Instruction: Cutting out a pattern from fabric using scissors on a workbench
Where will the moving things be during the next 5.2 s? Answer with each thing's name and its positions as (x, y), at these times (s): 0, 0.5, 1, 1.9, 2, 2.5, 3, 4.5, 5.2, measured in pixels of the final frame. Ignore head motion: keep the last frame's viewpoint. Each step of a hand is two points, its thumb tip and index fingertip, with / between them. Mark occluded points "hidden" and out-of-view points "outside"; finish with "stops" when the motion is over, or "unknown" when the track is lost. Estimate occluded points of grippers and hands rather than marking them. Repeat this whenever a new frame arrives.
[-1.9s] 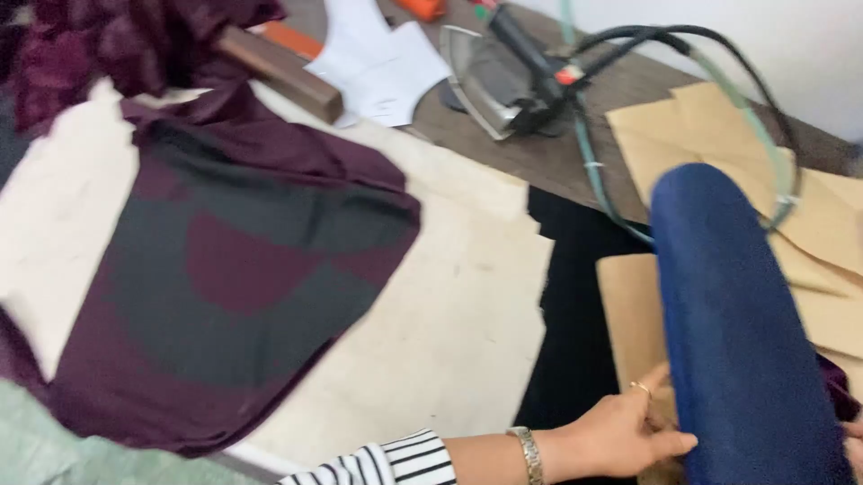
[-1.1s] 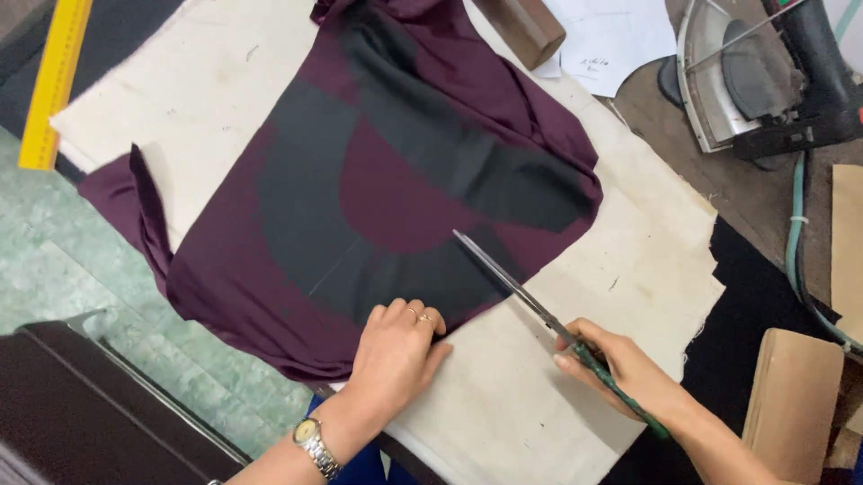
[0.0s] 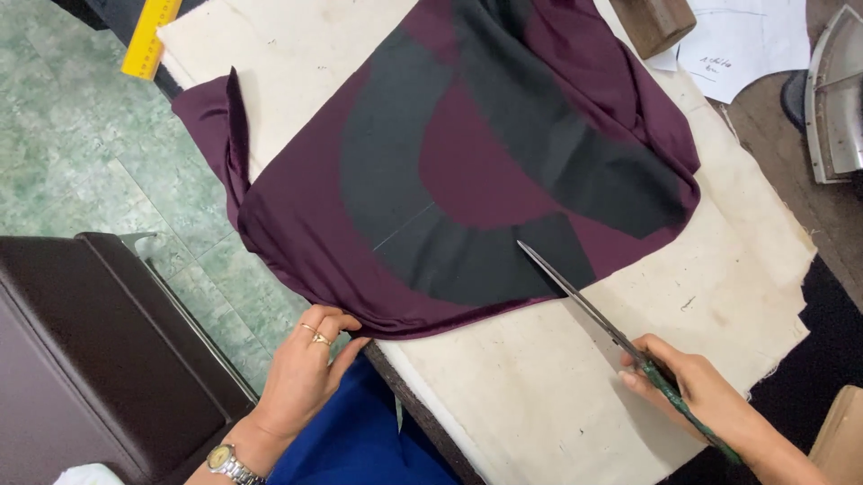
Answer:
green-handled tailor's scissors: (626, 346) (628, 345) (625, 345) (715, 371) (726, 374) (721, 343) (717, 312) (699, 291) (687, 279)
left hand: (363, 340)/(354, 323) (366, 361)/(362, 361) (414, 379)/(384, 383) (539, 353)/(554, 327) (540, 354)/(554, 325) (547, 354)/(555, 321) (544, 359)/(554, 321) (539, 358)/(552, 322) (537, 361)/(550, 325)

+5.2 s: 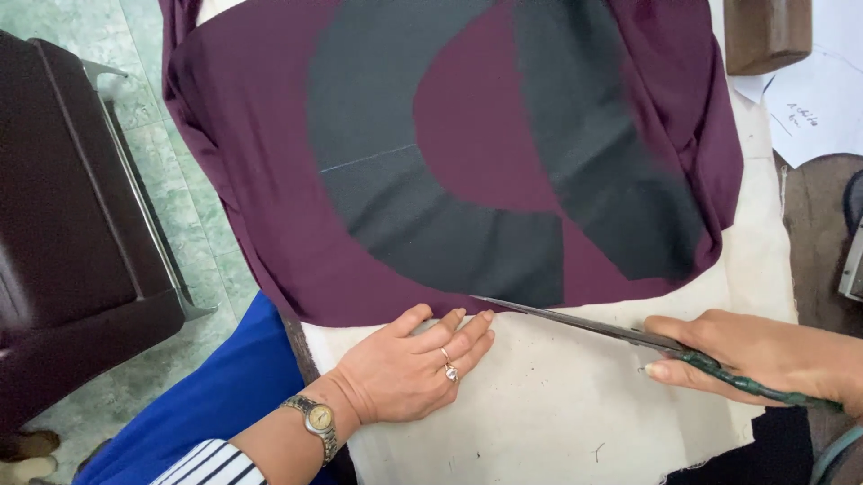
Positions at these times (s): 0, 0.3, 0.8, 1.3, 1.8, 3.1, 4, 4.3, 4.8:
green-handled tailor's scissors: (658, 342) (662, 340) (644, 334) (641, 335) (638, 339) (608, 349) (600, 375) (581, 367) (574, 366)
left hand: (459, 370)/(489, 336) (459, 370)/(488, 336) (457, 368)/(488, 335) (457, 368)/(487, 336) (457, 369)/(485, 336) (457, 368)/(486, 337) (445, 367)/(477, 349) (356, 337)/(385, 311) (344, 338)/(380, 315)
right hand: (648, 371)/(676, 370) (646, 365)/(659, 351) (633, 364)/(639, 339) (628, 362)/(639, 343) (625, 365)/(640, 355) (592, 374)/(634, 376) (579, 397)/(610, 412) (564, 389)/(596, 399) (553, 387)/(586, 391)

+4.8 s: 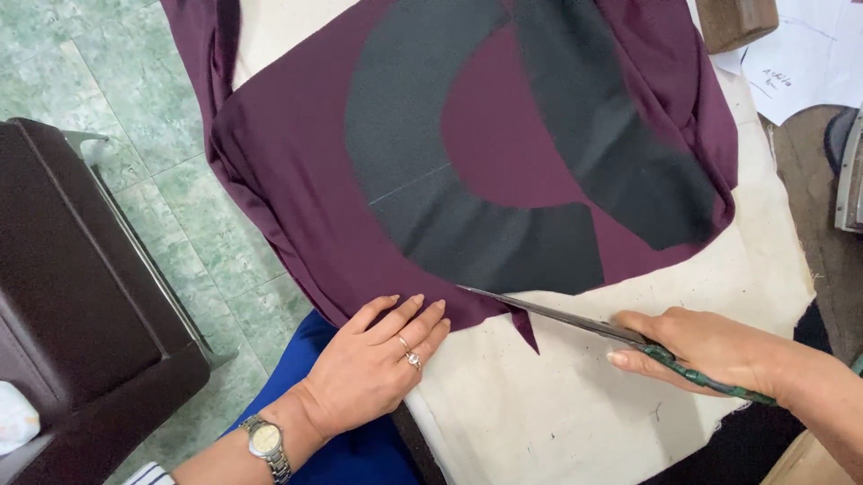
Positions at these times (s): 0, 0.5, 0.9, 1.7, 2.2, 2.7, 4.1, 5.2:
green-handled tailor's scissors: (626, 337) (615, 348) (601, 350) (598, 373) (558, 359) (556, 359) (504, 379) (437, 351)
left hand: (418, 351)/(448, 324) (415, 352)/(447, 323) (415, 353)/(447, 323) (412, 357)/(446, 324) (408, 354)/(443, 324) (409, 353)/(443, 324) (347, 323)/(375, 310) (285, 219)/(317, 194)
right hand: (612, 359)/(640, 357) (599, 372)/(625, 374) (585, 372)/(611, 376) (578, 394)/(603, 402) (540, 378)/(568, 393) (536, 376)/(571, 393) (479, 395)/(510, 419) (414, 364)/(433, 398)

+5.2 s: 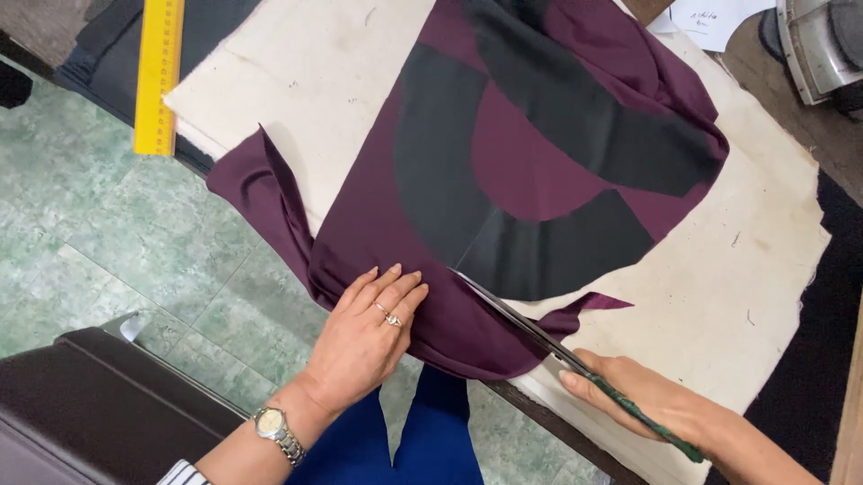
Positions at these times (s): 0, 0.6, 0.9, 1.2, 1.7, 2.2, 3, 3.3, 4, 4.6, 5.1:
green-handled tailor's scissors: (570, 360) (552, 354) (551, 342) (539, 354) (522, 361) (522, 368) (486, 362) (477, 362) (451, 357) (405, 316) (405, 322)
left hand: (411, 317)/(428, 286) (407, 314)/(424, 287) (372, 267)/(390, 238) (351, 246)/(378, 225) (344, 239)/(373, 223) (344, 240)/(374, 224) (341, 240)/(370, 223) (341, 238)/(371, 220) (341, 225)/(365, 213) (331, 168)/(363, 162) (332, 167)/(362, 160)
right hand: (561, 379)/(588, 398) (536, 369)/(573, 391) (533, 357)/(569, 381) (520, 366)/(539, 382) (502, 370)/(502, 391) (497, 374)/(523, 400) (460, 361)/(479, 395) (455, 371)/(467, 399) (426, 361)/(440, 389) (395, 305)/(413, 356) (384, 316)/(388, 353)

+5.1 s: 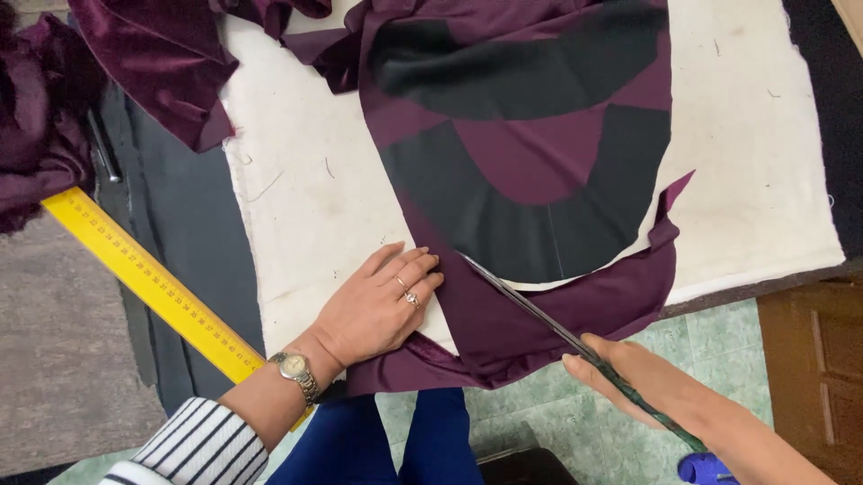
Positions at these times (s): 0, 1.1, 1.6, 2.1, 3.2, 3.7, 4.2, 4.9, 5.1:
green-handled tailor's scissors: (580, 346) (528, 329) (520, 322) (511, 302) (520, 271) (598, 283) (813, 326) (805, 269) (786, 270)
purple fabric offcut strip: hidden hidden hidden hidden (525, 326) (525, 326) (525, 326) (551, 321) (558, 318)
left hand: (430, 302)/(442, 274) (430, 305)/(440, 276) (429, 304)/(439, 275) (424, 303)/(432, 272) (422, 300)/(432, 270) (425, 301)/(436, 270) (626, 223)/(613, 208) (736, 208)/(723, 200) (731, 203)/(717, 196)
right hand: (561, 356)/(596, 378) (495, 332)/(541, 355) (494, 322)/(535, 347) (481, 308)/(520, 325) (514, 307)/(512, 279) (587, 306)/(623, 321) (804, 353)/(835, 352) (804, 306)/(804, 267) (779, 303)/(809, 273)

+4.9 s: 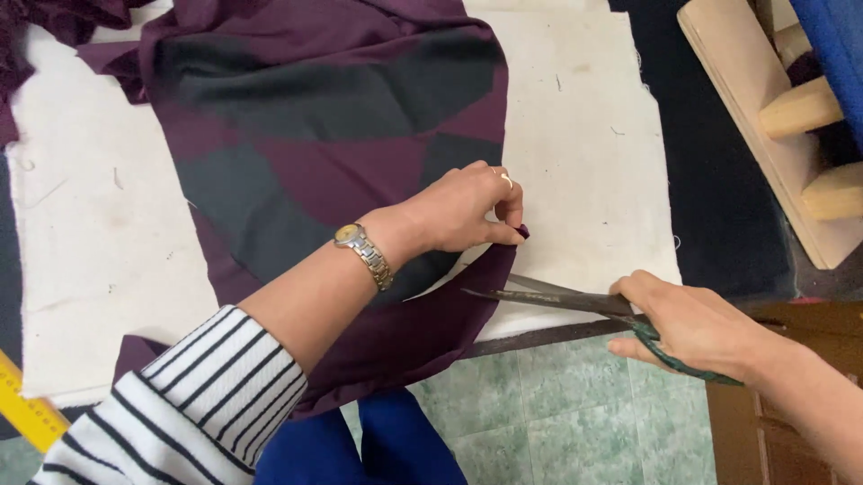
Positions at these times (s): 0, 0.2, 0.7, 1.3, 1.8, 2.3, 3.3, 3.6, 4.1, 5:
green-handled tailor's scissors: (618, 309) (593, 309) (587, 251) (573, 212) (564, 208) (571, 222) (525, 51) (519, 48) (517, 45) (527, 35)
purple fabric with dark curved pattern pieces: (344, 151) (344, 151) (344, 151) (344, 151) (344, 151) (344, 151) (357, 150) (358, 148) (354, 135) (349, 132)
purple fabric offcut strip: (375, 348) (386, 345) (357, 369) (255, 340) outside outside stops
left hand: (520, 241)/(509, 232) (514, 235)/(504, 227) (362, 350)/(349, 347) (31, 316)/(14, 331) outside outside (203, 135)/(181, 146) (197, 131)/(172, 119) (448, 170)/(440, 112) (500, 118)/(495, 69)
right hand: (610, 347)/(621, 306) (582, 342)/(616, 313) (575, 258)/(589, 283) (574, 243)/(569, 251) (552, 225)/(559, 253) (558, 223)/(577, 261) (506, 75)/(523, 69) (506, 71)/(519, 69) (505, 81)/(521, 75) (506, 57)/(520, 59)

